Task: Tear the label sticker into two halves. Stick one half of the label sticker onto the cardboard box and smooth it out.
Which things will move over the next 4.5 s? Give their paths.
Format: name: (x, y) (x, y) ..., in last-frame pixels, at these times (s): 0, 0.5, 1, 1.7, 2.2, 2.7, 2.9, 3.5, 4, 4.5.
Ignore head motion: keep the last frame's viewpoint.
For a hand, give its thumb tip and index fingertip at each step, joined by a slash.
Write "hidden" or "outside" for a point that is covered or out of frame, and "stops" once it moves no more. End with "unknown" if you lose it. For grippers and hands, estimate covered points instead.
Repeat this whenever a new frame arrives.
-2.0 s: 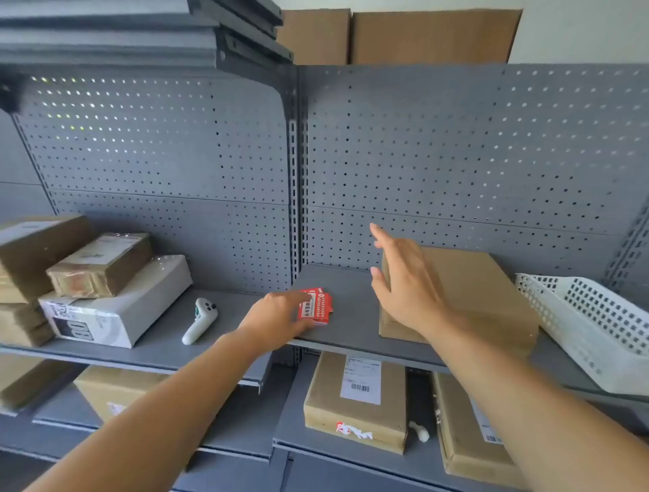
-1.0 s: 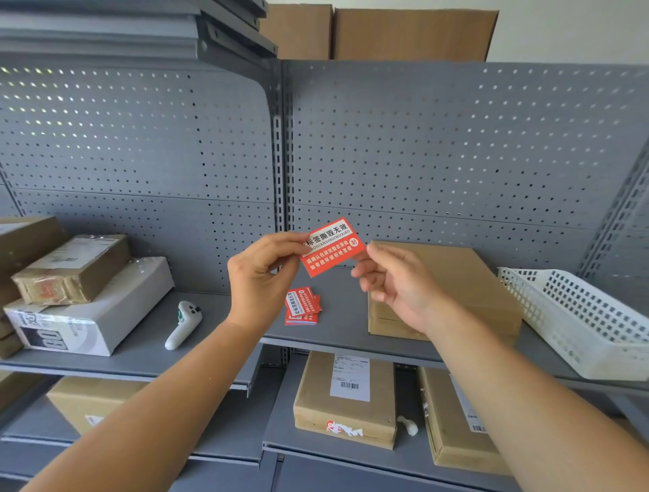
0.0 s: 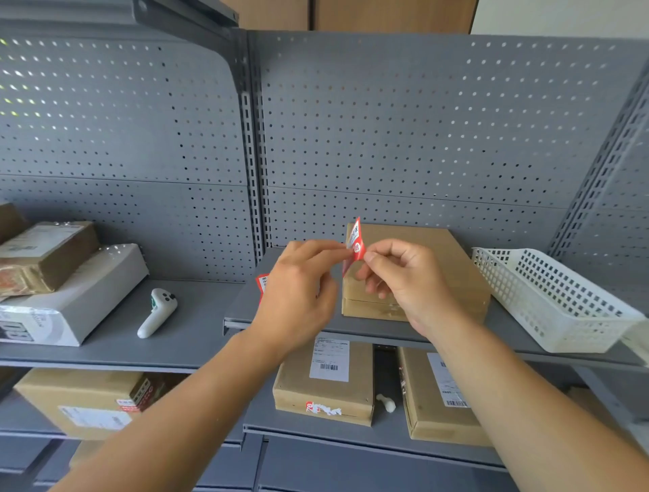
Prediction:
red label sticker: (355, 242) (362, 247) (368, 249) (378, 251) (384, 252) (380, 255) (385, 254) (374, 244) (365, 233) (454, 229)
white sticker backing paper: hidden hidden hidden hidden hidden hidden hidden (417, 254) (458, 243) (561, 293)
left hand: (324, 270)/(352, 253) (352, 269)/(352, 253) (353, 269)/(359, 260) (361, 269)/(368, 257) (367, 269)/(373, 269) (344, 252)/(354, 263) (369, 257)/(372, 266) (344, 249)/(355, 257) (345, 242)/(357, 245) (427, 235)/(434, 241)
right hand: (367, 256)/(362, 262) (360, 267)/(358, 268) (367, 265)/(360, 269) (372, 265)/(371, 268) (379, 269)/(378, 273) (422, 263)/(421, 263) (391, 258)/(396, 261) (435, 263)/(429, 265) (481, 253)/(479, 253) (568, 265)/(562, 255)

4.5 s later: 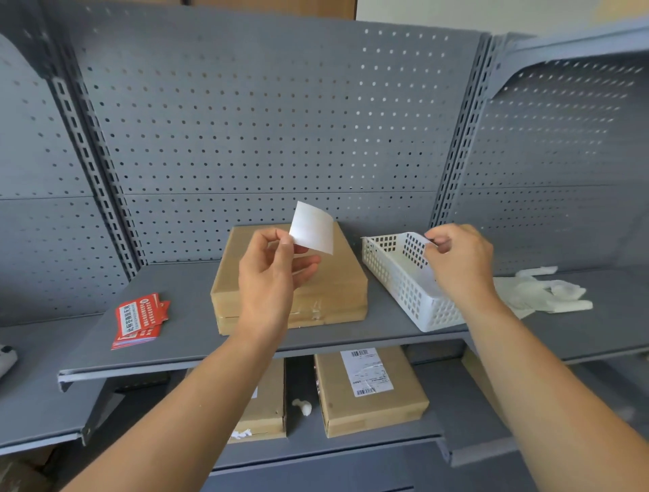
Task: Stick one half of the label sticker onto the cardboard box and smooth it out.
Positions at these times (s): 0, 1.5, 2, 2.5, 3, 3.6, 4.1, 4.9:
red label sticker: (312, 227) (292, 279) (294, 320) (296, 319) (293, 317) stops
left hand: (286, 237)/(293, 243) (260, 275)/(260, 271) (270, 317)/(247, 297) (274, 319)/(247, 317) (270, 318)/(251, 327) (269, 316)/(252, 326) (269, 312)/(253, 327) (264, 290)/(238, 274)
right hand: (431, 247)/(426, 238) (308, 282)/(307, 285) (317, 315)/(321, 315) (315, 318)/(334, 310) (312, 315)/(336, 322) (313, 315)/(333, 323) (312, 311)/(334, 324) (298, 304)/(340, 270)

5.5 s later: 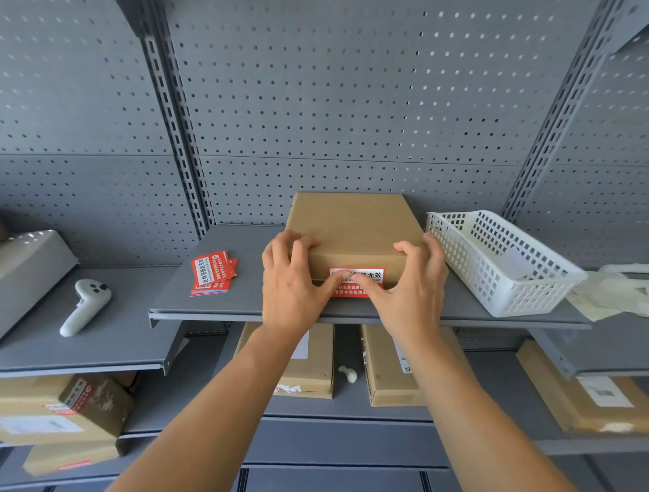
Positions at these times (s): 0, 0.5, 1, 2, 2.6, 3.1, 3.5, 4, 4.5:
left hand: (347, 270)/(313, 245) (321, 264)/(313, 247) (334, 265)/(316, 244) (326, 286)/(313, 244) (342, 284)/(313, 244) (337, 262)/(310, 239) (340, 278)/(308, 242) (347, 290)/(309, 243) (345, 281)/(310, 243)
right hand: (355, 276)/(396, 249) (377, 268)/(396, 248) (382, 266)/(395, 248) (381, 289)/(398, 245) (370, 285)/(397, 247) (373, 271)/(397, 245) (371, 287)/(397, 247) (363, 293)/(399, 246) (373, 273)/(400, 247)

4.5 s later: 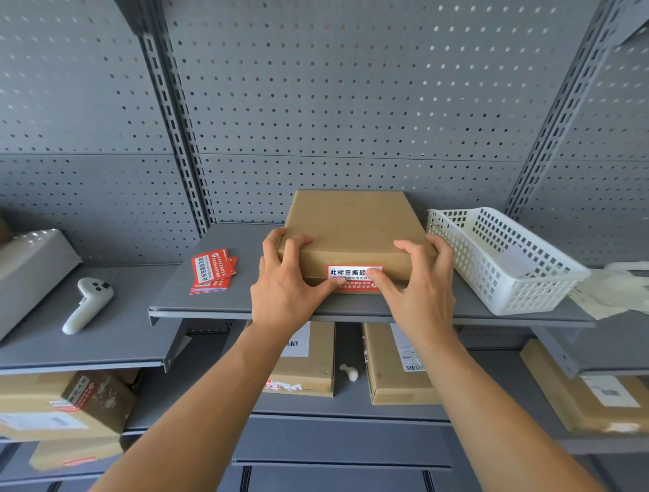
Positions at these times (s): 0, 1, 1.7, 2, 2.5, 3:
left hand: (344, 278)/(308, 240) (334, 280)/(307, 244) (331, 276)/(306, 243) (322, 277)/(306, 243) (305, 264)/(311, 243) (311, 262)/(313, 245)
right hand: (372, 271)/(399, 244) (381, 279)/(398, 244) (374, 279)/(398, 245) (384, 279)/(398, 244) (385, 278)/(397, 244) (386, 270)/(398, 241)

